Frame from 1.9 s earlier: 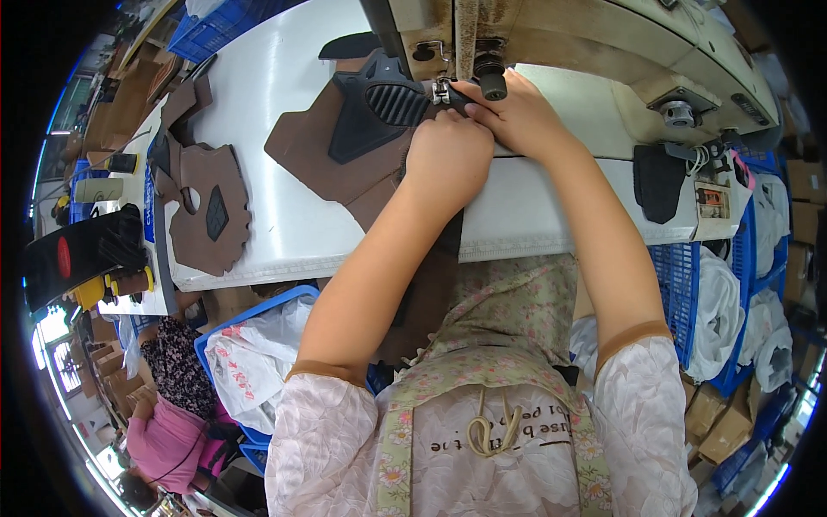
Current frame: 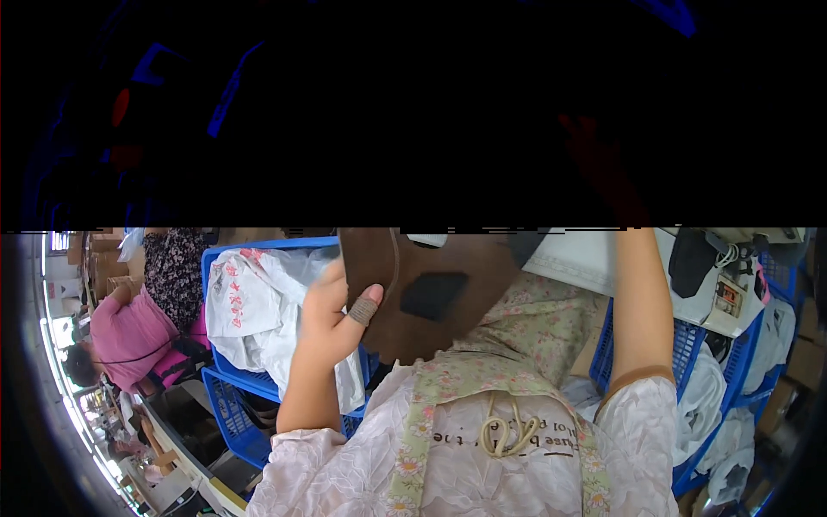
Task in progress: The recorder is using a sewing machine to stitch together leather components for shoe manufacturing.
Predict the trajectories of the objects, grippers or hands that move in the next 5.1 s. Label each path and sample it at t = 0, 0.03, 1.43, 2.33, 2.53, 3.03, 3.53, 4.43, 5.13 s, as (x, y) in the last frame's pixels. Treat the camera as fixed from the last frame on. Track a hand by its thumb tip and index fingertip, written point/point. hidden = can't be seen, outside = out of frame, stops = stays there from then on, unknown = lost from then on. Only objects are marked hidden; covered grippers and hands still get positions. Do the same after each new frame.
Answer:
brown leather shoe upper with black panels: (472, 258) (489, 188) (449, 86) (458, 90) (459, 89) (458, 85) (462, 85) (463, 77) (468, 70)
left hand: (380, 286)/(386, 266) (380, 283)/(384, 255) (497, 153)/(530, 124) (489, 152)/(532, 131) (490, 153)/(532, 129) (494, 152)/(532, 130) (497, 153)/(536, 131) (499, 142)/(530, 132) (497, 133)/(530, 128)
right hand: (569, 138)/(562, 115) (569, 137)/(562, 114) (558, 174)/(551, 140) (560, 165)/(549, 141) (560, 166)/(550, 140) (563, 164)/(553, 139) (569, 166)/(551, 137) (574, 161)/(561, 136) (572, 174)/(561, 157)

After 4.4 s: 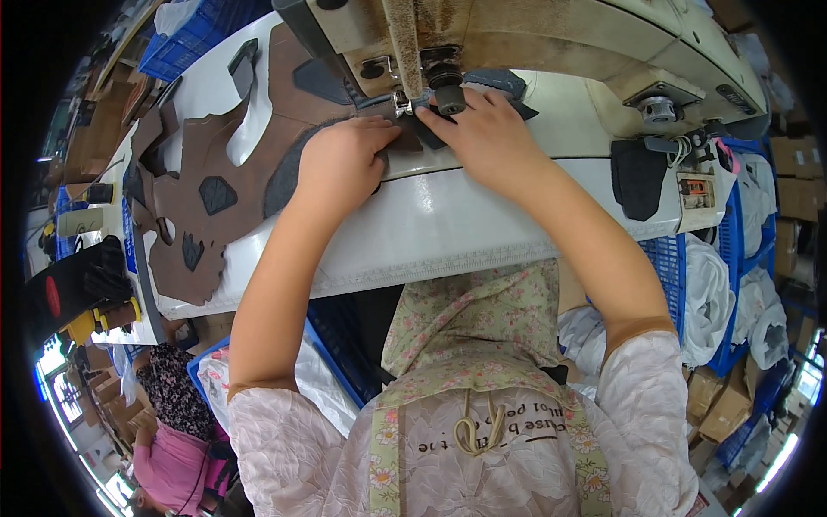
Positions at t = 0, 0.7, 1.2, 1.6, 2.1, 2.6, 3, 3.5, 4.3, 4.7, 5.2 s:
brown leather shoe upper with black panels: (295, 116) (295, 106) (295, 94) (300, 79) (298, 86) (297, 83) (294, 83) (292, 81) (289, 75) (284, 78) (282, 82)
left hand: (364, 160)/(394, 129) (357, 152)/(392, 125) (355, 141)/(389, 125) (351, 142)/(383, 120) (355, 135)/(377, 116) (349, 133)/(384, 110) (358, 132)/(387, 112) (367, 120)/(383, 107) (365, 111)/(382, 100) (364, 110)/(380, 102) (359, 115)/(378, 106)
right hand: (456, 136)/(430, 115) (459, 152)/(439, 139) (458, 156)/(438, 144) (448, 150)/(429, 139) (437, 151)/(431, 139) (430, 140)/(435, 136) (429, 138)/(431, 133) (432, 137)/(435, 133) (426, 118)/(419, 111) stops

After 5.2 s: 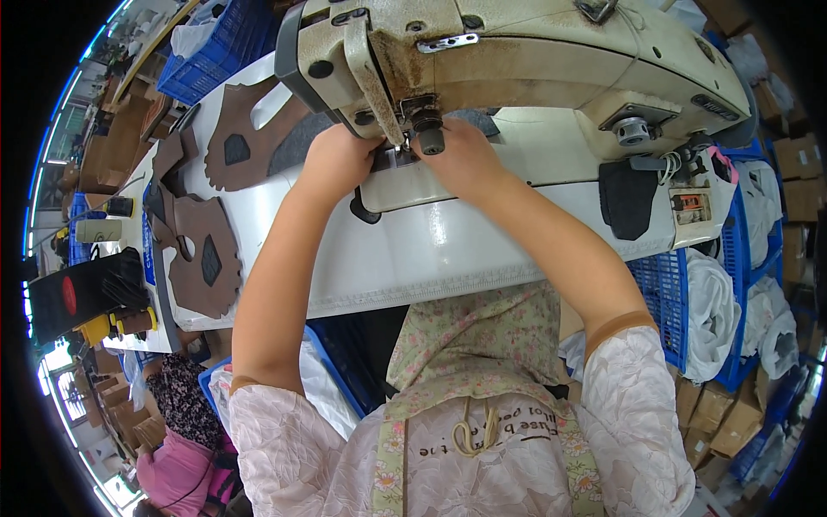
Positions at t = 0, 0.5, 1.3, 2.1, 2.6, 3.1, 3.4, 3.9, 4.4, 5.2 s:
brown leather shoe upper with black panels: (295, 116) (294, 115) (294, 116) (304, 112) (301, 111) (299, 112) (299, 114) (305, 118) (296, 130) (315, 99)
orange-handled thread snips: (690, 207) (690, 207) (690, 207) (690, 207) (690, 207) (690, 207) (690, 207) (690, 207) (687, 207) (458, 245)
left hand: (365, 147)/(383, 138) (366, 150)/(383, 140) (368, 150)/(384, 140) (370, 150)/(384, 129) (367, 151)/(381, 128) (367, 153)/(382, 129) (367, 150)/(380, 127) (365, 150)/(377, 125) (357, 146)/(364, 128) (381, 144)/(389, 123)
right hand: (426, 153)/(422, 148) (428, 159)/(431, 155) (427, 158)/(431, 155) (757, 99)/(759, 100) (726, 134)/(727, 131) (725, 134)/(724, 135) (730, 132)/(719, 134) (731, 136)/(726, 134) (681, 206)/(680, 200) (427, 229)/(435, 158)

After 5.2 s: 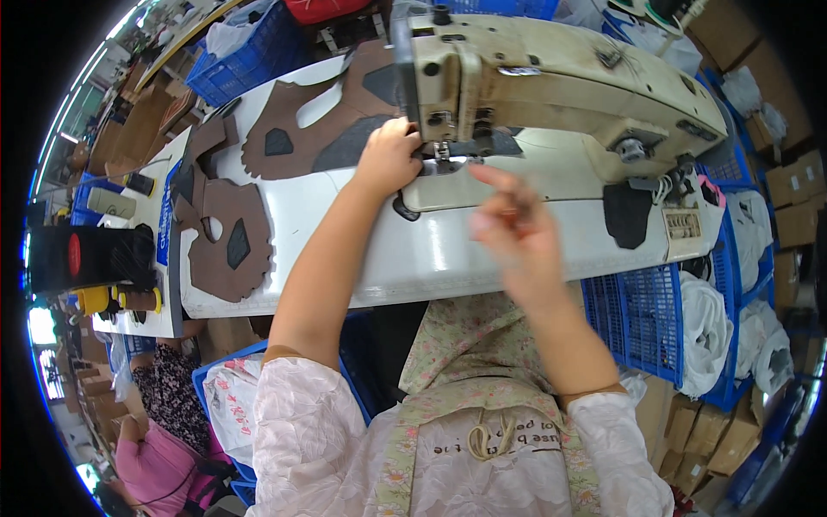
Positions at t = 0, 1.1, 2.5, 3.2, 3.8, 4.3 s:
brown leather shoe upper with black panels: (359, 110) (334, 102) (319, 103) outside (87, 192) (158, 261)
orange-handled thread snips: (513, 213) (427, 214) (402, 166) (396, 241) (474, 400) (393, 446)
left hand: (414, 159)/(422, 141) (394, 137)/(401, 115) (366, 134)/(377, 104) outside unknown
right hand: (475, 215)/(482, 162) (416, 230)/(424, 188) (418, 147)/(402, 149) (398, 224)/(369, 236) (481, 362)/(405, 344) (396, 425)/(329, 390)

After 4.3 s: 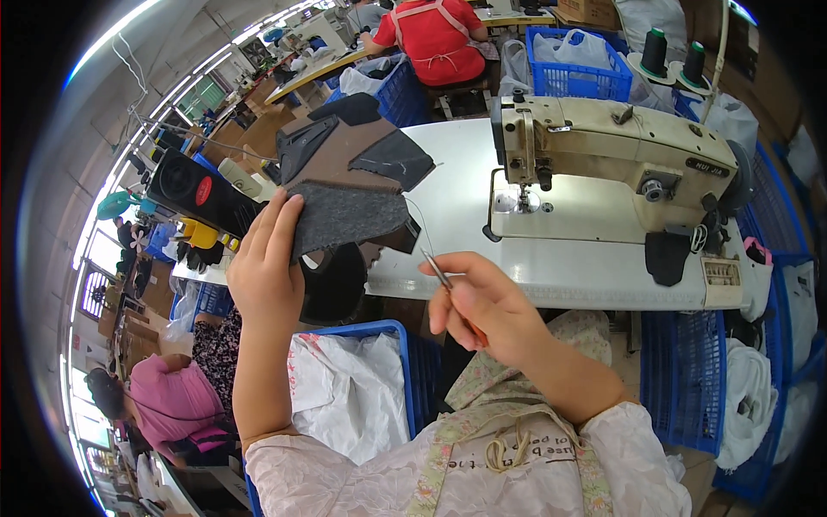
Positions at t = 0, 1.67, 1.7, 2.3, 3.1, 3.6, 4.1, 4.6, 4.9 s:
brown leather shoe upper with black panels: (349, 174) (350, 206) (350, 206) (356, 202) (294, 252) (292, 264) (301, 258) (306, 249) (315, 243)
orange-handled thread snips: (452, 295) (455, 239) (456, 239) (451, 234) (390, 299) (380, 345) (378, 332) (372, 331) (386, 322)
left hand: (279, 248)/(295, 197) (284, 273)/(303, 220) (284, 272)/(304, 220) (289, 266)/(309, 215) (207, 187)/(207, 164) (193, 184)/(194, 165) (187, 179)/(189, 161) (187, 175)/(183, 157) (181, 170)/(176, 152)
right hand: (458, 288)/(423, 268) (445, 252)/(446, 226) (446, 253)/(447, 227) (444, 244)/(441, 230) (396, 313)/(387, 273) (383, 359)/(374, 338) (378, 342)/(374, 329) (374, 340)/(362, 325) (389, 338)/(382, 315)

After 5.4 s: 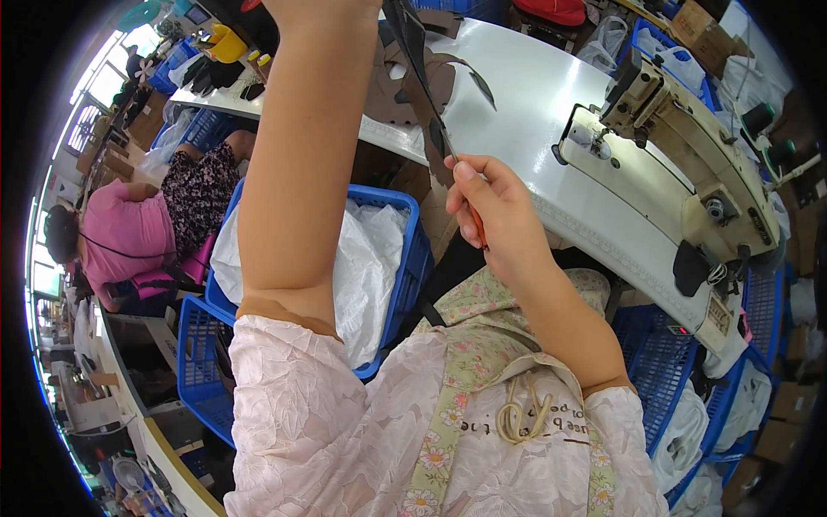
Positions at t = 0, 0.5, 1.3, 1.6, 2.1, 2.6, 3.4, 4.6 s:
brown leather shoe upper with black panels: (413, 52) (413, 70) (374, 96) (175, 300) (197, 381) hidden hidden hidden
orange-handled thread snips: (465, 194) (459, 195) (452, 251) (466, 265) (460, 255) (458, 248) (542, 249) (707, 318)
brown leather shoe upper with black panels: (394, 80) (394, 80) (394, 80) (394, 80) (394, 80) (394, 80) (390, 6) (523, 138)
right hand: (461, 165)/(448, 166) (456, 165)/(436, 178) (453, 260)/(439, 248) (477, 271)/(451, 258) (462, 257)/(446, 250) (457, 249)/(445, 247) (544, 248)/(531, 240) (706, 320)/(711, 307)

